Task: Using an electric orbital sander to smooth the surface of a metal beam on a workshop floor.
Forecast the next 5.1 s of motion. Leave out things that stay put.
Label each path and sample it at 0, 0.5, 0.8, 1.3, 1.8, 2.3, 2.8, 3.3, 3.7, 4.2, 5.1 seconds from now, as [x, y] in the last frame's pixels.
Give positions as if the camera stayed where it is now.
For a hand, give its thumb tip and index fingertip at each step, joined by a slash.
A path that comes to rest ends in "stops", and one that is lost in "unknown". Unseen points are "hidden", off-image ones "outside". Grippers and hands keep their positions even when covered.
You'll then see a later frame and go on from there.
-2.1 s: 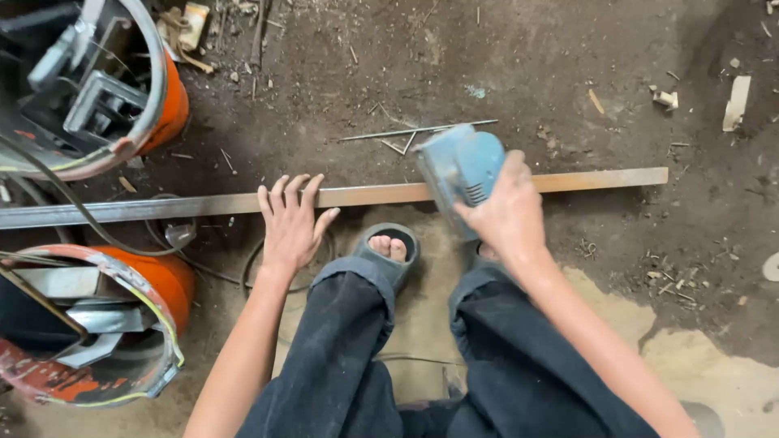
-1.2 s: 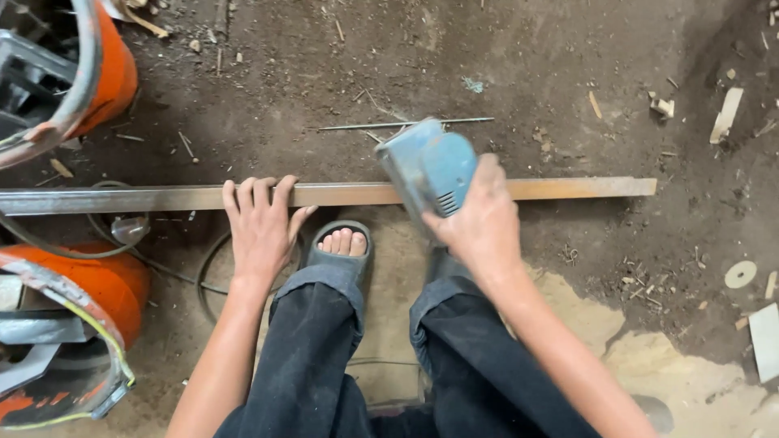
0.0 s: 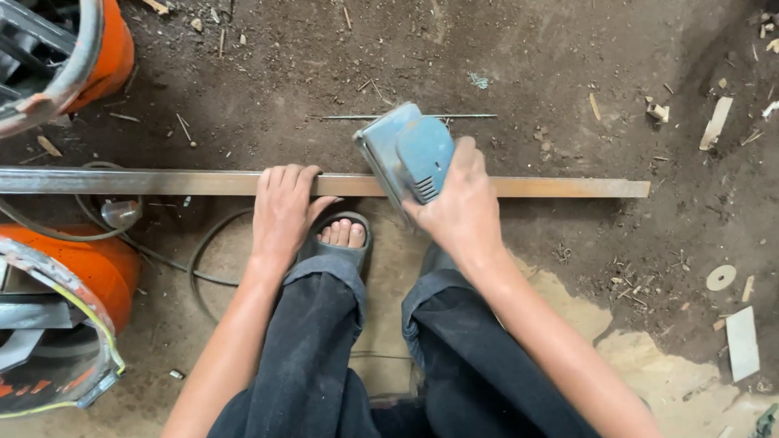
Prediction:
blue electric orbital sander: [410, 159] [434, 155] [423, 174] [383, 173] [406, 164] [448, 158] [453, 158] [441, 159] [370, 180] [379, 175] [442, 158]
left hand: [333, 198]/[316, 170] [326, 197]/[299, 168] [320, 198]/[288, 168] stops
right hand: [405, 199]/[457, 153] [427, 181]/[480, 146] [418, 206]/[468, 165] [385, 211]/[428, 166] [398, 200]/[448, 158] [441, 183]/[495, 152] [451, 179]/[500, 151] [433, 185]/[486, 153] [387, 227]/[419, 173] [393, 217]/[426, 165] [436, 181]/[489, 149]

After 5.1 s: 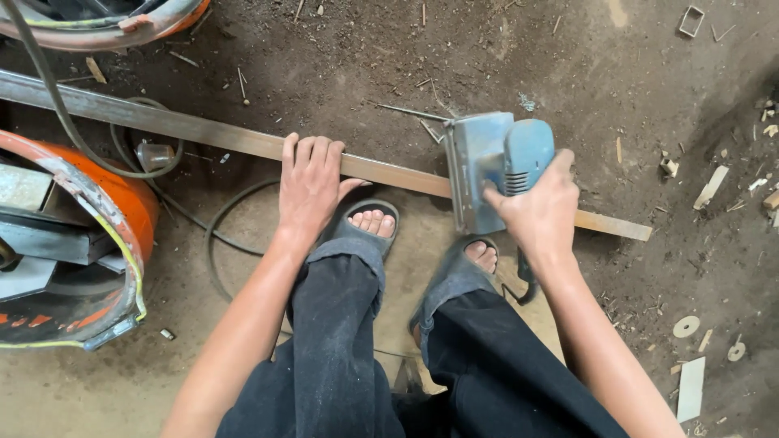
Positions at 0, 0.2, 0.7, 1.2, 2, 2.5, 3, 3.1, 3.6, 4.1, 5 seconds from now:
blue electric orbital sander: [499, 168] [455, 170] [481, 167] [503, 174] [453, 169] [502, 177] [503, 179] [516, 183] [477, 176] [430, 173] [442, 177]
right hand: [489, 189]/[546, 169] [449, 208]/[499, 171] [468, 203]/[526, 171] [492, 197]/[550, 176] [444, 203]/[506, 160] [490, 210]/[548, 183] [486, 213]/[553, 177] [502, 211]/[565, 185] [466, 208]/[523, 177] [428, 222]/[480, 172] [438, 221]/[490, 185]

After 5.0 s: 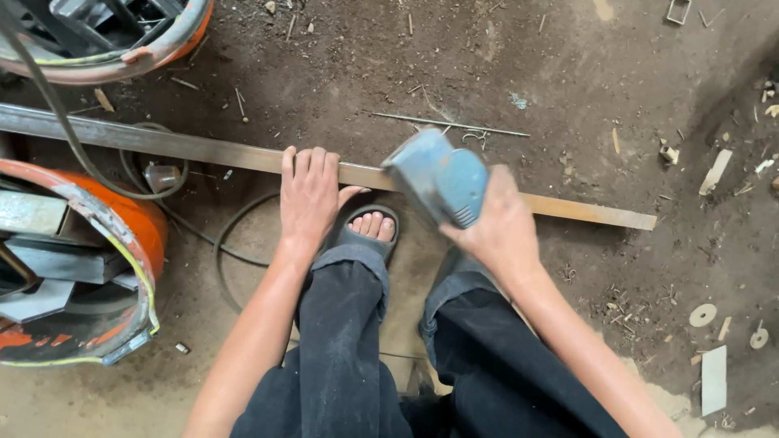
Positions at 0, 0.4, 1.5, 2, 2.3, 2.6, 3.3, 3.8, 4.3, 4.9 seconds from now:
blue electric orbital sander: [439, 179] [527, 191] [426, 182] [522, 191] [435, 182] [534, 189] [504, 191] [462, 195] [526, 207] [488, 198]
right hand: [438, 222]/[487, 183] [511, 217]/[571, 195] [427, 232]/[466, 187] [505, 221]/[563, 194] [436, 228]/[477, 186] [524, 217]/[581, 193] [505, 228]/[548, 182] [472, 244]/[490, 183] [543, 250]/[565, 195] [505, 241]/[524, 186]

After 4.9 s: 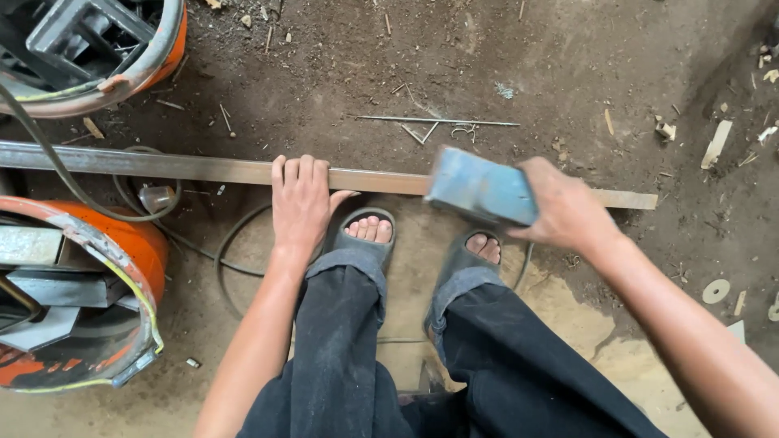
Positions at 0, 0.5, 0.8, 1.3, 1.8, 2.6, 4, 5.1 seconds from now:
blue electric orbital sander: [483, 191] [423, 187] [483, 182] [423, 167] [551, 178] [580, 183] [516, 161] [586, 165]
left hand: [350, 197]/[322, 169] [351, 196]/[322, 170] [352, 195]/[320, 171] [350, 194]/[321, 170] [352, 193]/[319, 169] [355, 197]/[324, 167] [409, 202]/[401, 171] [405, 196]/[397, 172]
right hand: [503, 233]/[518, 176] [433, 233]/[450, 174] [497, 226]/[523, 167] [417, 204]/[466, 149] [540, 184]/[598, 173] [563, 199]/[623, 184] [500, 196]/[545, 163] [566, 172]/[646, 122]

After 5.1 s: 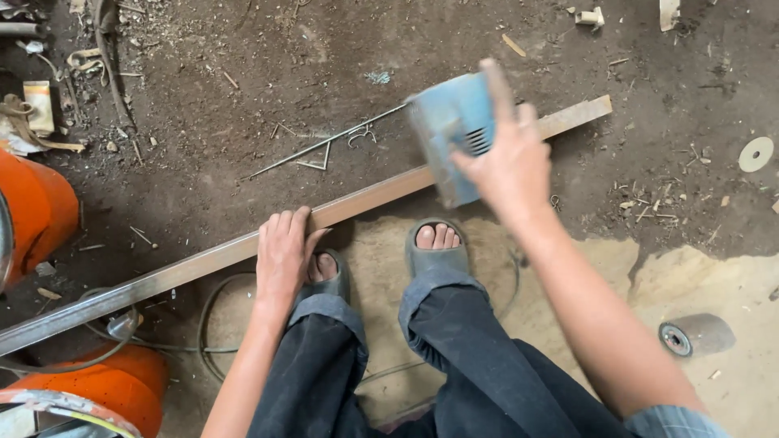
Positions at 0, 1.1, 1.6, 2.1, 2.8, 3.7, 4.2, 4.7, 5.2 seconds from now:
blue electric orbital sander: [458, 131] [540, 120] [418, 152] [551, 129] [565, 122] [571, 112] [485, 132] [607, 102] [484, 135]
right hand: [445, 146]/[491, 59] [528, 129]/[602, 43] [416, 195]/[420, 108] [531, 149]/[612, 61] [555, 138]/[634, 51] [559, 131]/[635, 39] [462, 161]/[509, 81] [592, 115]/[683, 26] [467, 177]/[505, 84]

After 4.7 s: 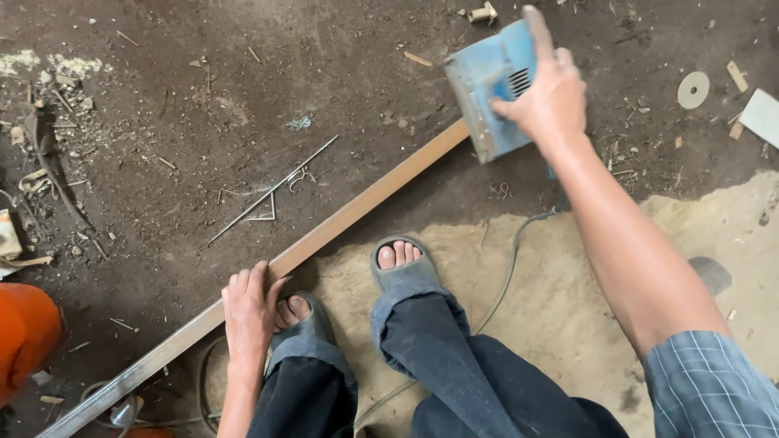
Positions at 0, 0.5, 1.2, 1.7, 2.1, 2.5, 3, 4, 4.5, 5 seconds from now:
blue electric orbital sander: [497, 89] [384, 153] [486, 94] [436, 124] [534, 72] [410, 143] [525, 75] [509, 75] [393, 139] [524, 75]
right hand: [489, 104]/[534, 5] [388, 193]/[381, 105] [479, 111]/[513, 12] [438, 148]/[447, 51] [519, 78]/[574, 13] [398, 149]/[412, 86] [513, 82]/[570, 27] [502, 78]/[545, 13] [379, 139]/[393, 71] [509, 69]/outside

